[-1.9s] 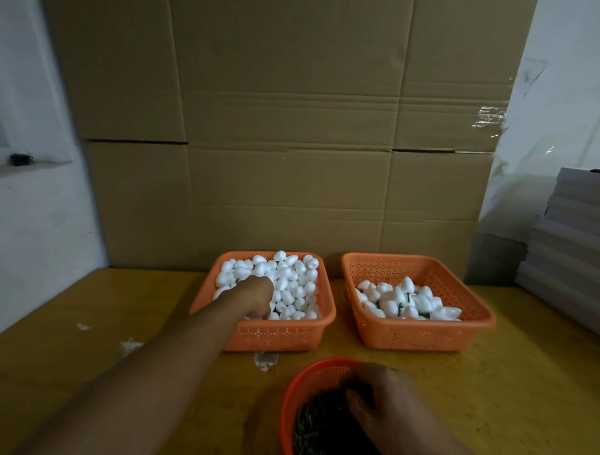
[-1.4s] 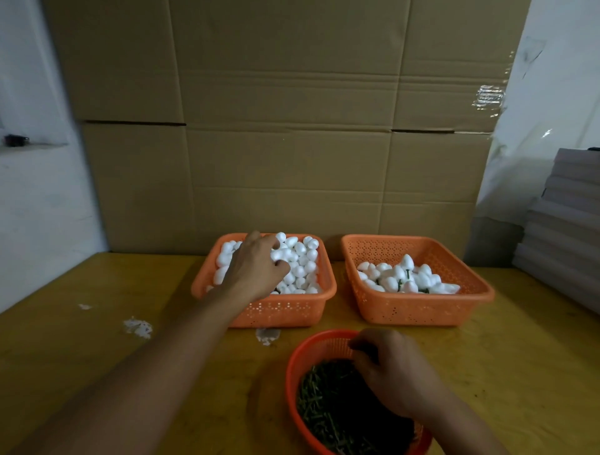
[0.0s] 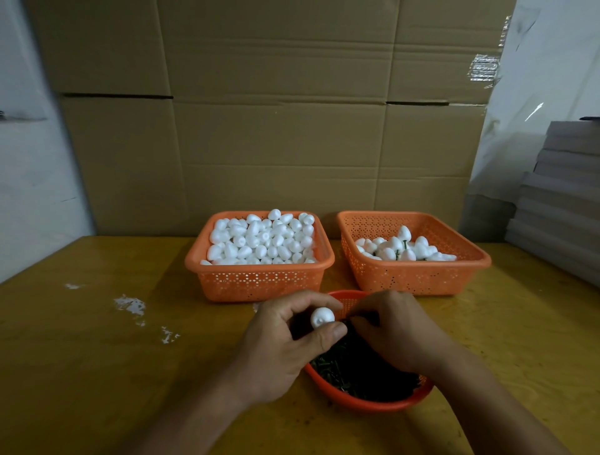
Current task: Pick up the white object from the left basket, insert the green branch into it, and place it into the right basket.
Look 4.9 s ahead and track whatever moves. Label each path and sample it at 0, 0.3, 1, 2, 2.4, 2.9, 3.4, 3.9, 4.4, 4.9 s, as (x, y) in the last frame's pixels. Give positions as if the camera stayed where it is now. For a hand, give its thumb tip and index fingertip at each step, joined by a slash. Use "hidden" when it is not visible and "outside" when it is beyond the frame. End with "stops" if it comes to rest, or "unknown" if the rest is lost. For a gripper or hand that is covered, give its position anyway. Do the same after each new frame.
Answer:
white foam egg: (322, 317) (304, 303) (301, 308) (302, 296) (302, 298) (307, 304) (314, 284) (312, 286) (368, 240) (406, 234)
short green stem: hidden hidden hidden (334, 292) (317, 299) (317, 308) (326, 299) (354, 273) (375, 253) hidden
left hand: (345, 325)/(343, 309) (323, 297)/(320, 323) (331, 297)/(333, 299) (301, 271)/(307, 299) (301, 273)/(306, 302) (316, 292)/(307, 303) (325, 299)/(330, 290) (321, 297)/(326, 297) (314, 294)/(329, 291) (312, 296)/(326, 312)
right hand: (351, 314)/(343, 317) (325, 357)/(332, 349) (335, 363)/(351, 373) (342, 298)/(344, 301) (334, 310)/(335, 308) (321, 311)/(321, 314) (322, 304)/(320, 301) (318, 306)/(316, 312) (371, 254)/(370, 262) (413, 241)/(419, 253)

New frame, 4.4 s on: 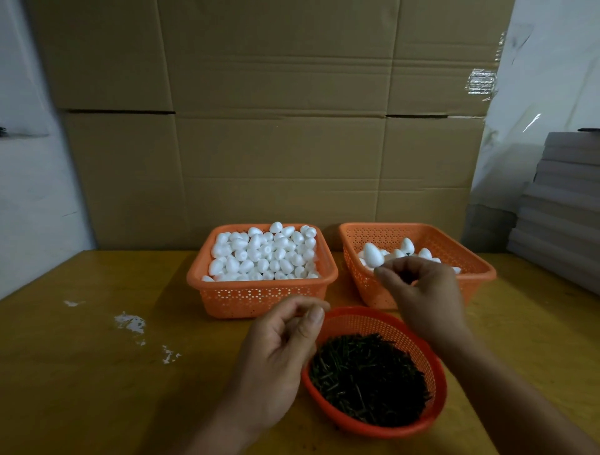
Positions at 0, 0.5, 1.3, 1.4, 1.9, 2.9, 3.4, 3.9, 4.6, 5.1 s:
white foam egg: (373, 255) (409, 246) hidden hidden hidden hidden hidden hidden hidden hidden
white foam egg: hidden hidden hidden hidden hidden hidden hidden hidden (300, 243) (322, 293)
left hand: (321, 315)/(336, 311) (319, 317)/(333, 332) (304, 308)/(283, 330) (302, 295)/(282, 313) (281, 266)/(289, 265) (278, 293)/(288, 286) (294, 278)/(295, 280) (302, 283)/(309, 279) (305, 247)/(304, 242) (327, 308)/(336, 286)
right hand: (376, 270)/(375, 278) (417, 254)/(424, 266) (387, 258)/(389, 279) (375, 283)/(377, 293) (371, 298)/(367, 295) (363, 310)/(358, 297) stops

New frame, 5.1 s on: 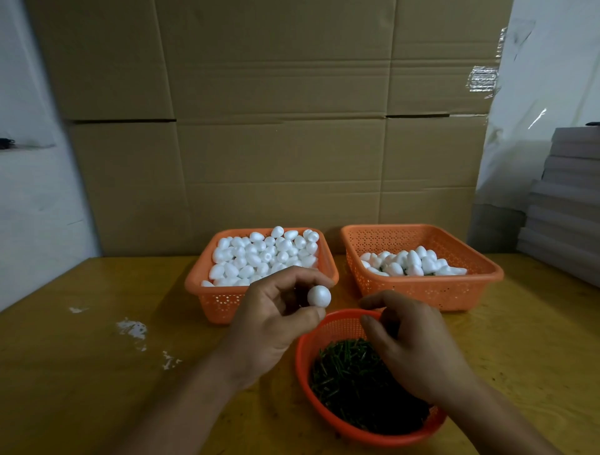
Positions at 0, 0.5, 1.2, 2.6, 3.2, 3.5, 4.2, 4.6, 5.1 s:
white foam egg: (319, 296) (316, 307) (325, 310) (311, 303) (310, 305) (311, 307) (315, 308) (318, 311) (323, 315)
left hand: (324, 312)/(334, 289) (315, 322)/(336, 298) (328, 323)/(338, 300) (308, 300)/(318, 308) (312, 302)/(319, 312) (310, 303)/(320, 312) (311, 298)/(324, 313) (315, 302)/(328, 316) (323, 307)/(331, 318)
right hand: (361, 314)/(356, 302) (362, 315)/(357, 301) (334, 382)/(347, 370) (347, 360)/(341, 345) (345, 355)/(343, 352) (350, 325)/(354, 330) (347, 331)/(345, 320) (348, 328)/(342, 317) (339, 330)/(332, 321)

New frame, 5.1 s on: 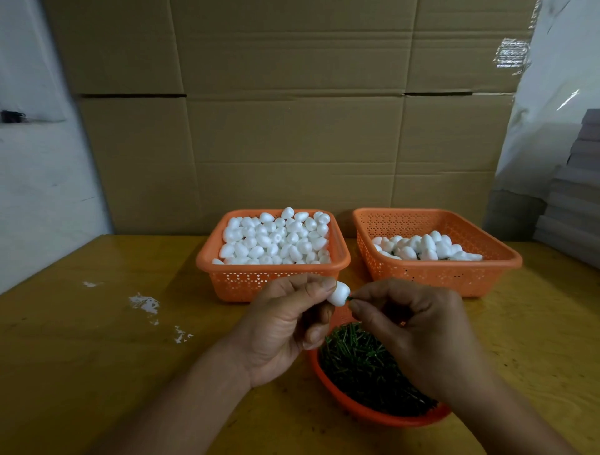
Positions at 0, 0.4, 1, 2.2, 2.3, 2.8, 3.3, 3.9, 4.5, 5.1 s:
white foam egg: (338, 294) (340, 284) (339, 279) (436, 225) (436, 229) (435, 237) stops
left hand: (337, 286)/(345, 298) (348, 295)/(353, 291) (344, 285)/(352, 291) (314, 256)/(342, 312) (307, 260)/(338, 312) (288, 256)/(328, 309) (300, 290)/(316, 300) (313, 244)/(311, 249) (326, 262)/(325, 264) (321, 255)/(322, 253)
right hand: (354, 309)/(347, 301) (355, 305)/(349, 298) (347, 305)/(345, 304) (444, 231)/(443, 238) (447, 235)/(448, 243) (446, 246)/(459, 252) (423, 265)/(397, 265) (388, 291)/(369, 282) (383, 292)/(364, 283) (381, 292)/(365, 285)

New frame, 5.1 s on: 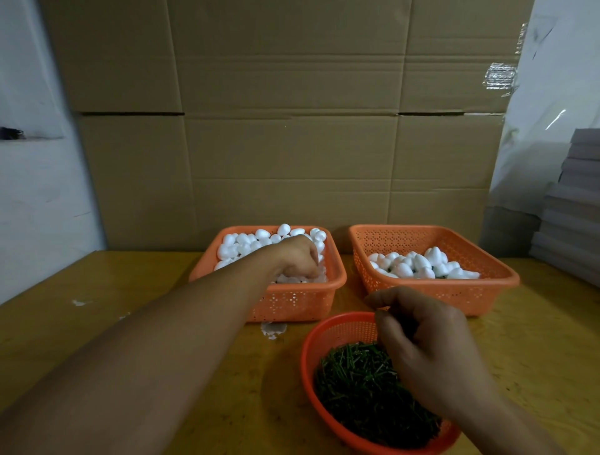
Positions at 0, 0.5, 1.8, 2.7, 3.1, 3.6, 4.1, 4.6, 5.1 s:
white foam egg: hidden (307, 251) (308, 320) (314, 322) (312, 323) (312, 326) (315, 329) (319, 333) (320, 317)
short green stem: hidden hidden hidden hidden (355, 328) (341, 326) (328, 338) (326, 338) (333, 330)
left hand: (317, 273)/(318, 270) (314, 255)/(321, 246) (330, 320)/(323, 330) (315, 312)/(328, 318) (316, 308)/(317, 328) (315, 306)/(319, 331) (319, 307)/(322, 335) (327, 320)/(322, 335) (327, 327)/(338, 323)
right hand: (377, 314)/(360, 306) (376, 317)/(360, 308) (338, 393)/(353, 382) (356, 365)/(370, 380) (350, 339)/(340, 319) (352, 326)/(333, 319) (330, 357)/(337, 347) (330, 349)/(338, 340) (331, 340)/(331, 337)

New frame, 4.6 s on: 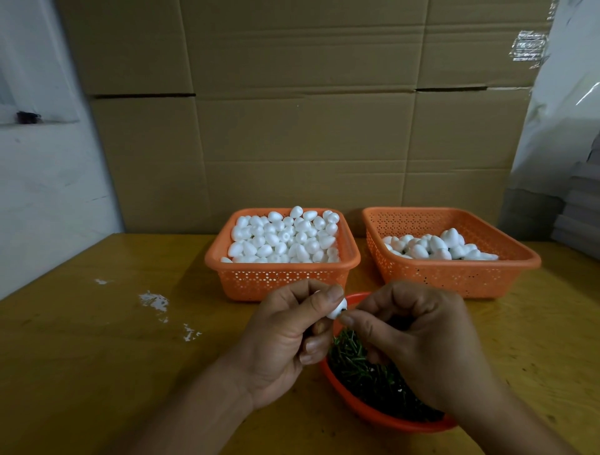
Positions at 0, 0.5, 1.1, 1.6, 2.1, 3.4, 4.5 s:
white foam egg: (337, 307) (337, 292) (337, 292) (363, 271) (438, 233) (435, 240) (435, 240)
short green stem: (343, 312) (349, 306) (363, 294) (374, 285) hidden hidden hidden
left hand: (343, 296)/(338, 310) (343, 302)/(354, 299) (346, 292)/(348, 310) (343, 284)/(350, 288) (333, 291)/(347, 302) (322, 280)/(308, 301) (311, 253)/(303, 240)
right hand: (347, 322)/(355, 315) (347, 316)/(347, 312) (345, 314)/(346, 320) (368, 292)/(372, 298) (450, 237)/(451, 250) (383, 290)/(374, 283) (373, 306)/(364, 287)

